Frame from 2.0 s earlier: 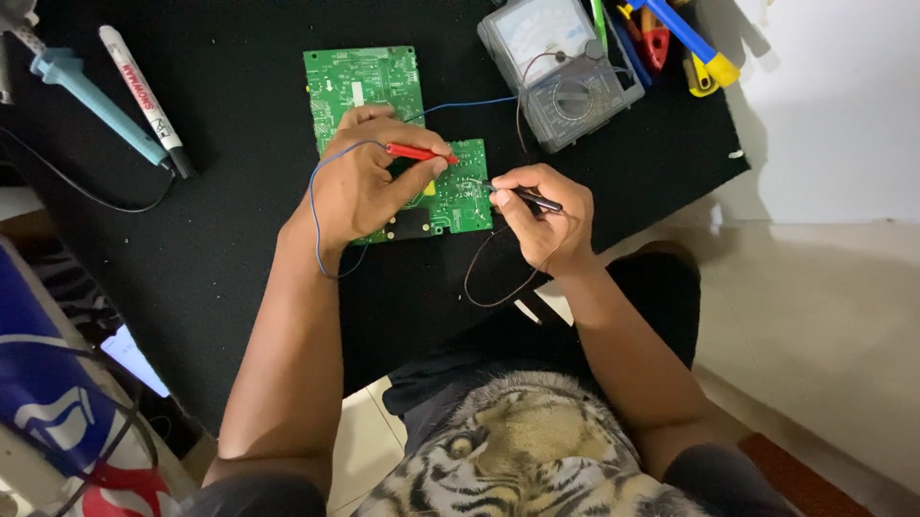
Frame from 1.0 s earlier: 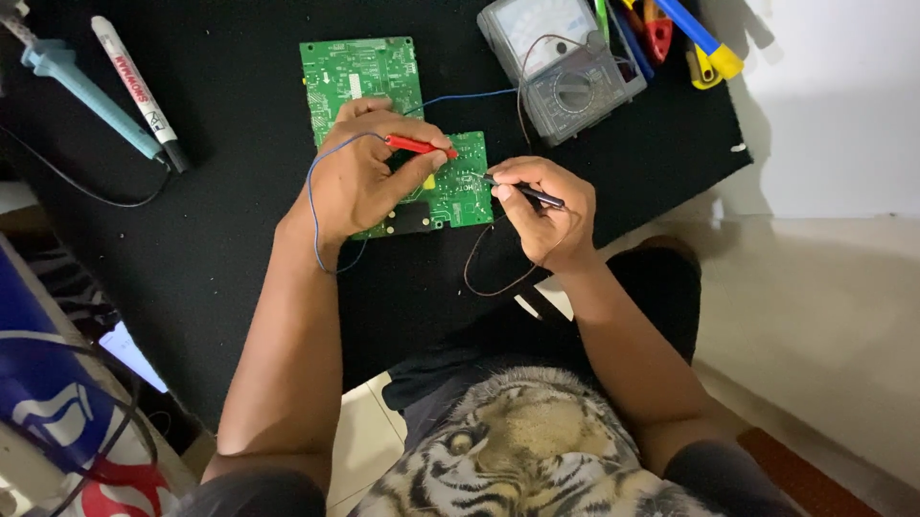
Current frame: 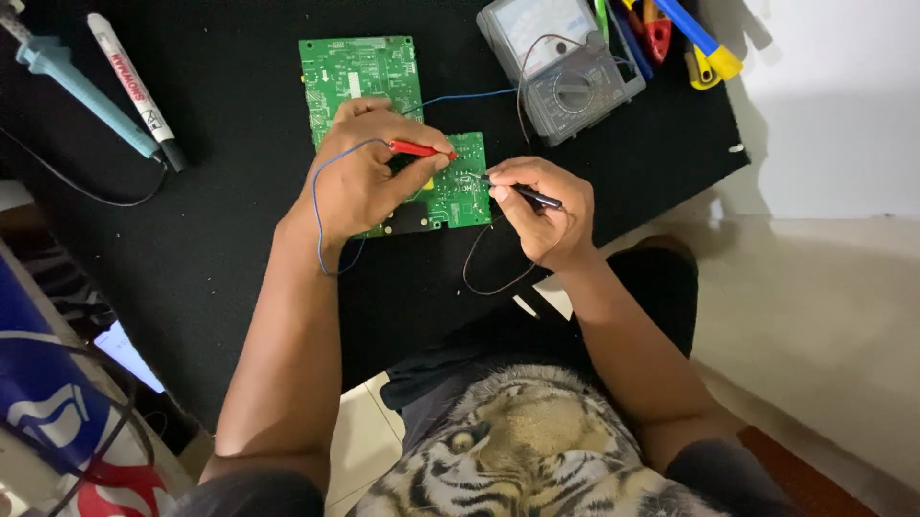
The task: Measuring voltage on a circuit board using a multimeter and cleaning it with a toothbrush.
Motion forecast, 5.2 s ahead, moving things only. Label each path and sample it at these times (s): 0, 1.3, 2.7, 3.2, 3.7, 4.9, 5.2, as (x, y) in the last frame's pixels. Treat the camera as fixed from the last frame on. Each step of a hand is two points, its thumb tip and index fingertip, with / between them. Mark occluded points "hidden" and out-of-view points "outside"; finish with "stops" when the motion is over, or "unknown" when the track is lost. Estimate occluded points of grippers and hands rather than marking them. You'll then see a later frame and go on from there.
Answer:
left hand: (443, 157)/(446, 148) (436, 150)/(435, 162) (440, 158)/(437, 163) (439, 159)/(436, 171) (439, 162)/(438, 168) (428, 151)/(432, 159) (432, 150)/(435, 155)

